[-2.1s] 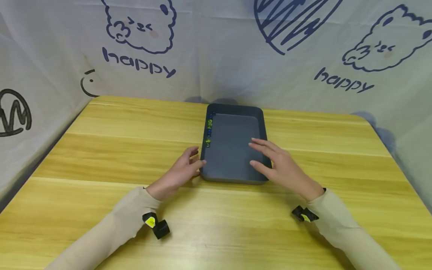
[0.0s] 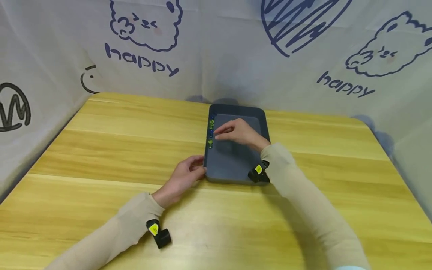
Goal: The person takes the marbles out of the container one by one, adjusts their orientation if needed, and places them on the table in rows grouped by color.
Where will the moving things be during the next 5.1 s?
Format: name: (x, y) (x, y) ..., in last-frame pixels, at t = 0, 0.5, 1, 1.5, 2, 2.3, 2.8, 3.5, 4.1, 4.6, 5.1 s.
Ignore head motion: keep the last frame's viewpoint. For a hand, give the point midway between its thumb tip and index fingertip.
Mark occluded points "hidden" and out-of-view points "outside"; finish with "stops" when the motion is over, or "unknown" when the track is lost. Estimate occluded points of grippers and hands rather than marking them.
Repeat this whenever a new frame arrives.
yellow-green glass marble: (211, 142) (211, 142) (211, 143) (211, 143) (211, 142) (213, 138) (224, 117) (226, 147) (221, 181) (215, 205) (212, 203)
right hand: (214, 135) (211, 136) (210, 140) (209, 141) (210, 140) (210, 138) (221, 118) (225, 146) (219, 177) (214, 200) (210, 200)

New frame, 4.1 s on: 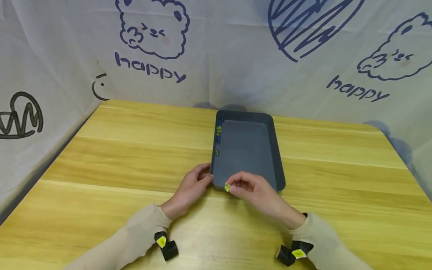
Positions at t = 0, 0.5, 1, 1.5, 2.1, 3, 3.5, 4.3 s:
yellow-green glass marble: (227, 187) (221, 212) stops
right hand: (226, 184) (220, 207) (216, 207) (215, 209) (216, 209) (217, 210) (218, 211) (221, 207)

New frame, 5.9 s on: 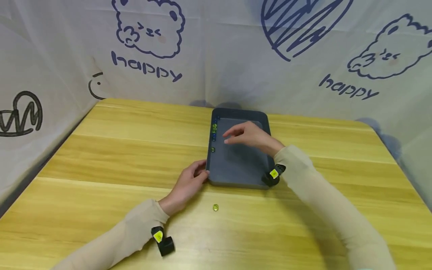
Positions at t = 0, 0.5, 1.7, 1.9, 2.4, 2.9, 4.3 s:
yellow-green glass marble: (213, 149) (213, 149) (214, 148) (216, 145) (228, 129) (242, 140) (225, 204)
right hand: (223, 138) (213, 142) (213, 147) (214, 146) (225, 131) (238, 142) (222, 201)

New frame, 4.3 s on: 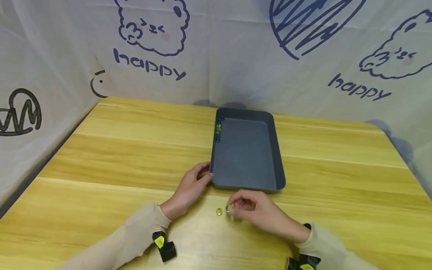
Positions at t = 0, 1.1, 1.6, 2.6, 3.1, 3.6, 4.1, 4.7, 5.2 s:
right hand: (226, 204) (228, 208) (228, 210) (228, 210) (229, 209) (232, 206) (247, 172) (237, 121) (224, 119)

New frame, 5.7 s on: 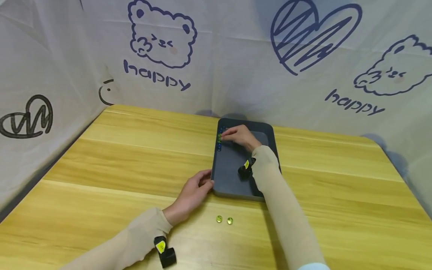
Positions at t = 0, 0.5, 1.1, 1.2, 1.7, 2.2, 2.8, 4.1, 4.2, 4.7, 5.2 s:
yellow-green glass marble: (219, 139) (220, 140) (220, 140) (221, 141) (221, 142) (221, 139) (224, 135) (237, 139) (238, 143) (245, 154) (252, 161)
right hand: (220, 138) (219, 140) (218, 141) (218, 141) (218, 142) (218, 140) (221, 135) (233, 140) (234, 144) (241, 155) (248, 162)

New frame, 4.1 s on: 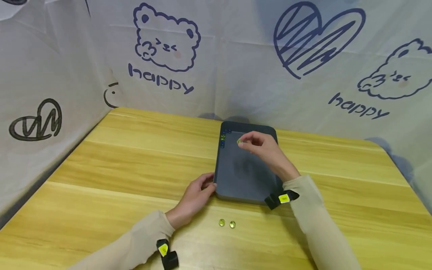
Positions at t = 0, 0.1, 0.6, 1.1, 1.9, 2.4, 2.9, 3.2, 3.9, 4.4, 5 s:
yellow-green glass marble: (240, 142) (240, 146) (247, 157) (255, 164) (252, 175) (247, 181) (251, 200) (252, 205) (250, 220) (249, 222) (246, 225)
right hand: (236, 143) (237, 146) (244, 158) (251, 165) (248, 174) (243, 180) (247, 197) (249, 203) (246, 215) (245, 218) (242, 221)

